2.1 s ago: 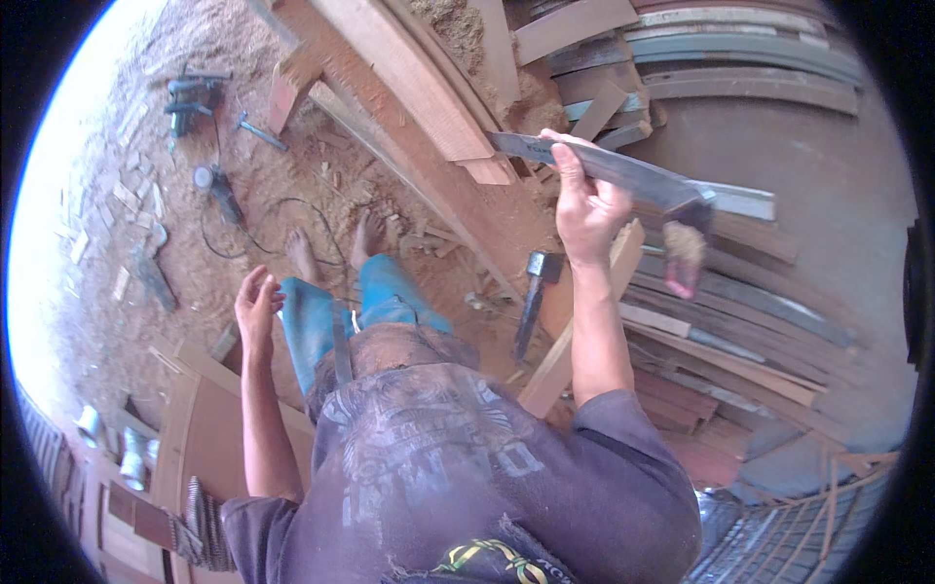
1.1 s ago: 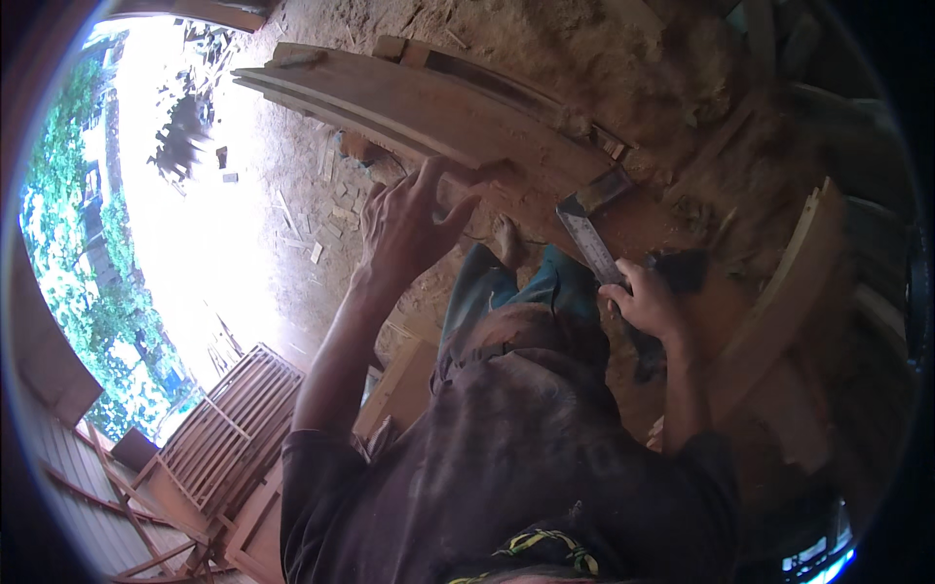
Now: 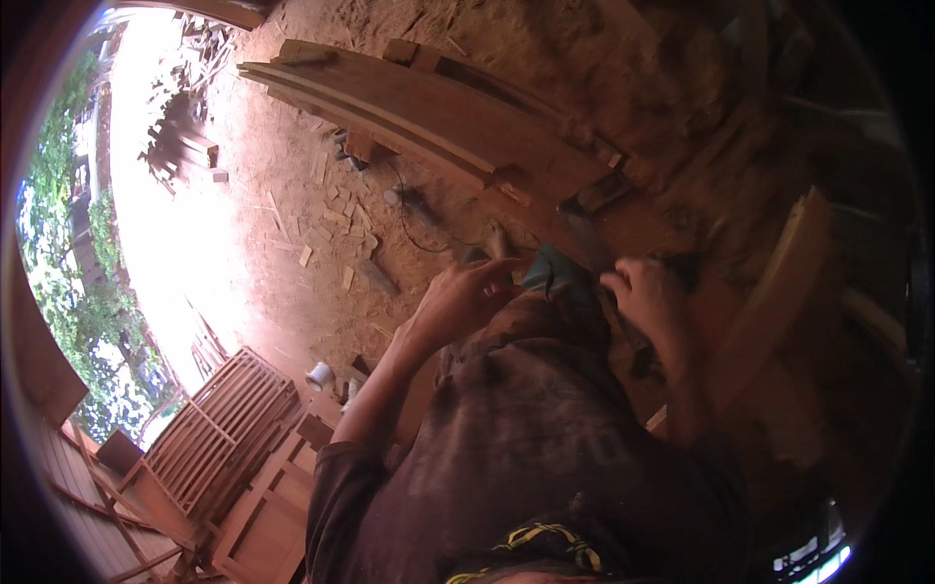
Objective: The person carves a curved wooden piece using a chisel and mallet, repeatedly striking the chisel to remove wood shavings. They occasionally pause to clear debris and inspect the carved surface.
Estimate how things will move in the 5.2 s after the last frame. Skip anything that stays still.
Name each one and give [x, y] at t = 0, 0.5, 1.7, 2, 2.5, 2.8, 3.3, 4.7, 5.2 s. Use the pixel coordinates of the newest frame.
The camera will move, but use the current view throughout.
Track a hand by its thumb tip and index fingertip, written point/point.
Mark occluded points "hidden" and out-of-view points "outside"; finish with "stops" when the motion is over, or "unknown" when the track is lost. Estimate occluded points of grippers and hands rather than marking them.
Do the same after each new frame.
wide chisel with frayed handle: hidden hidden [651, 203] [620, 253] [587, 263] [595, 225] [594, 262] hidden hidden
grooved wooden plank with tenons: [387, 121] [387, 121] [387, 121] [387, 121] [387, 121] [387, 121] [387, 121] [384, 110] [237, 50]
left hand: [519, 291]/[525, 262] [492, 293]/[489, 268] [602, 215]/[582, 176] [540, 234]/[502, 229] [511, 266]/[493, 240] [543, 279]/[542, 250] [565, 339]/[583, 333] [392, 125]/[398, 83] [127, 41]/outside
right hand: [604, 270]/[618, 244] [575, 130]/[587, 118] [565, 215]/[542, 199] [430, 294]/[427, 278] [415, 289]/[405, 267] [453, 271]/[451, 237] [544, 362]/[554, 350] [710, 368]/[733, 371] [430, 197]/[471, 123]

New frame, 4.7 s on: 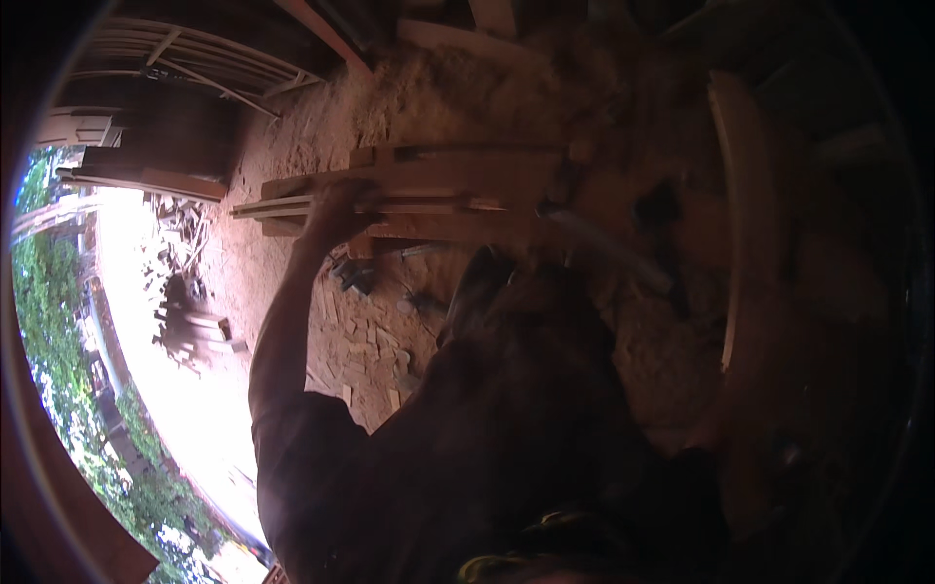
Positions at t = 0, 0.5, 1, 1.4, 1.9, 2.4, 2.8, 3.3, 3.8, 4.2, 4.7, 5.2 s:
wide chisel with frayed handle: hidden hidden hidden [787, 254] [787, 254] [787, 254] [787, 254] [769, 289] [780, 285] [538, 197] [373, 208] [352, 212]
grooved wooden plank with tenons: [365, 206] [244, 164] [453, 245] [639, 207] [820, 283] [809, 252] [823, 244] stops
grooved wooden plank with tenons: [748, 219] [748, 219] [748, 219] [748, 219] [748, 219] [748, 219] [742, 222] [742, 238] [737, 167] [465, 145] [393, 180] [372, 196]
left hand: [376, 219]/[366, 184] [139, 174]/[164, 126] [357, 212]/[393, 205] [528, 167]/[527, 139] [567, 237]/[559, 222] [687, 277]/[680, 272] [715, 277]/[696, 282] [730, 249]/[720, 270] [708, 185]/[720, 220] [507, 187]/[561, 175] [418, 198]/[463, 195] [398, 264]/[364, 244]
right hand: [739, 275]/[759, 263] [430, 242]/[435, 172] [529, 281]/[553, 249] [667, 268]/[658, 288] [812, 327]/[801, 348] [802, 310]/[800, 317] [757, 265]/[772, 266] [742, 314]/[743, 311] [753, 304]/[765, 283] [619, 240]/[617, 195] [459, 206]/[437, 174] [430, 242]/[422, 208]

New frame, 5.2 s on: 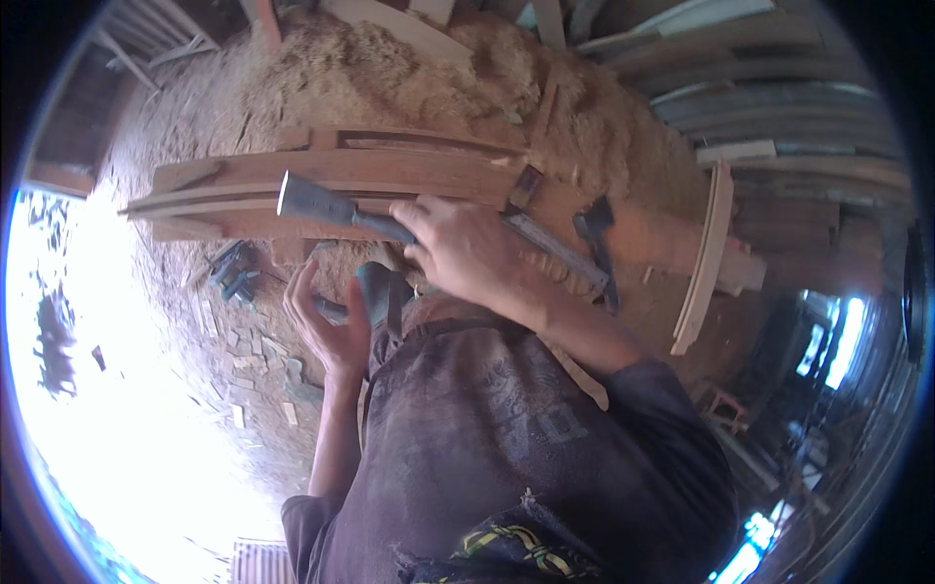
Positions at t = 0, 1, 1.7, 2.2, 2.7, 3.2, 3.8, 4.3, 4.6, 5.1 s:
wide chisel with frayed handle: [373, 222] [412, 225] [523, 163] [573, 185] [549, 179] [548, 182] [586, 200] [569, 211] [472, 165] [422, 209]
dark square-headed mallet: [596, 231] [582, 224] [685, 295] [668, 313] [747, 313] [740, 172] [670, 185] [639, 301] [624, 294] [628, 277]
left hand: [355, 276]/[318, 253] [441, 149]/[429, 147] [540, 135]/[537, 110] [599, 194]/[595, 165] [580, 172]/[587, 137] [581, 172]/[580, 147] [586, 197]/[582, 174] [581, 206]/[581, 176] [515, 154]/[495, 132] [442, 183]/[436, 158]
right hand: [406, 251]/[399, 212] [572, 251]/[582, 224] [661, 269]/[657, 276] [642, 286]/[629, 302] [708, 260]/[690, 272] [651, 176]/[660, 175] [625, 213]/[633, 218] [607, 298]/[610, 303] [591, 293]/[593, 299] [594, 275]/[596, 281]

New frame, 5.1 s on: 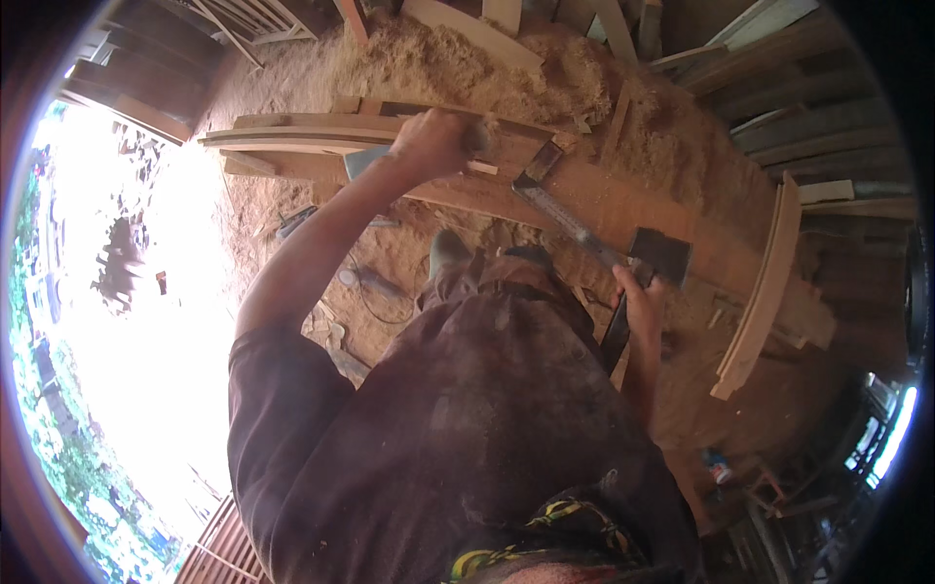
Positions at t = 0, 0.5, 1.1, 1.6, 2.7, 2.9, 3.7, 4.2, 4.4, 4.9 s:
wide chisel with frayed handle: [421, 150] [553, 164] [550, 161] [537, 151] [582, 198] [583, 200] [449, 91] [464, 96] [484, 98] [549, 184]
dark square-headed mallet: [653, 267] [694, 233] [697, 239] [786, 166] [662, 297] [663, 284] [660, 187] [672, 86] [540, 42] [700, 148]
left hand: [460, 144]/[460, 125] [603, 194]/[589, 143] [586, 178]/[600, 127] [563, 168]/[571, 115] [626, 238]/[635, 199] [625, 230]/[630, 191] [496, 70]/[496, 68] [513, 85]/[515, 74] [531, 94]/[534, 79] [594, 204]/[601, 182]
right hand: [621, 266]/[625, 276] [654, 230]/[661, 240] [645, 245]/[656, 243] [631, 153]/[644, 166] [651, 260]/[655, 263] [646, 261]/[650, 262] [628, 206]/[641, 209] [610, 122]/[638, 129] [559, 92]/[586, 78] [661, 175]/[676, 184]

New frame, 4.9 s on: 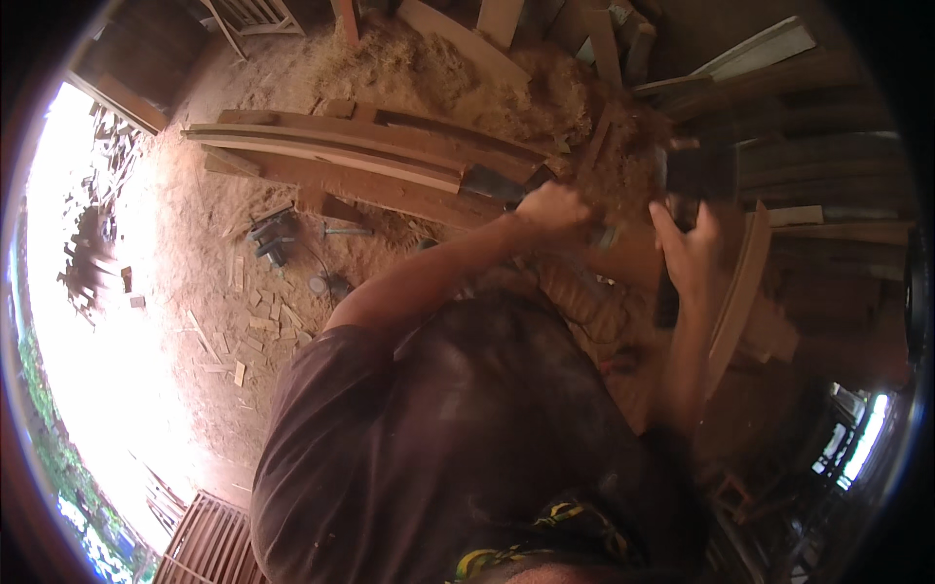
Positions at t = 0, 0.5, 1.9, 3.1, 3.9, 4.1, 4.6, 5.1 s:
wide chisel with frayed handle: [541, 206] [575, 229] hidden [523, 164] [523, 191] [578, 168] [594, 240] [606, 265]
dark square-headed mallet: [692, 184] [642, 294] [653, 253] [634, 296] stops
grooved wooden plank with tenons: [336, 147] [336, 147] [333, 152] [334, 175] [336, 178] [345, 165] [344, 157] [344, 157]
left hand: [583, 228]/[591, 207] [619, 266]/[623, 228] [466, 193]/[479, 170] [375, 186]/[368, 143] [371, 186]/[362, 149] [386, 188]/[377, 143] [467, 192]/[469, 182] [462, 147]/[456, 150]
right hand: [654, 206]/[666, 214] [623, 279]/[642, 277] [628, 226]/[620, 230] [488, 139]/[489, 154] [472, 167]/[481, 166] [608, 133]/[597, 140] [606, 205]/[600, 210] [629, 232]/[617, 236]

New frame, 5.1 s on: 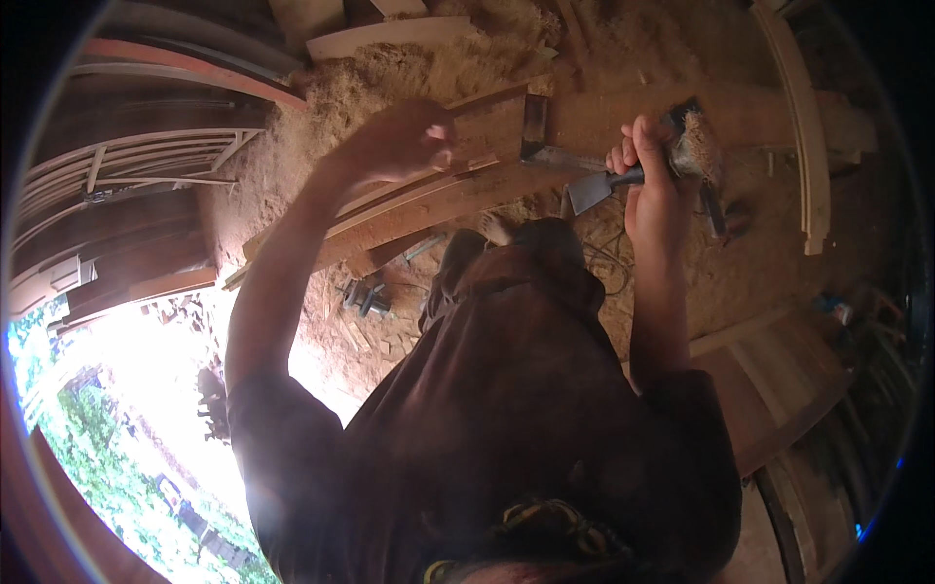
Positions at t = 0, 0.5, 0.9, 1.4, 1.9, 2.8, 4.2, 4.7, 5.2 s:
wide chisel with frayed handle: [640, 174] [548, 141] [361, 201] [310, 240] [302, 209] [280, 206] [220, 232] [263, 294] [235, 283]
grooved wooden plank with tenons: [365, 209] [362, 221] [347, 227] [359, 223] [374, 215] [357, 216] [342, 231] [374, 218] [369, 230]
left hand: [438, 144]/[437, 147] [336, 220]/[313, 200] [336, 242]/[290, 227] [339, 238]/[291, 227] [339, 237]/[294, 227] [351, 234]/[289, 227] [321, 241]/[300, 252] [350, 242]/[330, 243] [345, 247]/[326, 244]
right hand: [640, 125]/[633, 135] [529, 107]/[524, 132] [339, 224]/[365, 207] [311, 277]/[319, 251] [291, 213]/[310, 208] [263, 217]/[281, 214] [204, 256]/[218, 253] [260, 320]/[260, 314] [233, 311]/[232, 310]

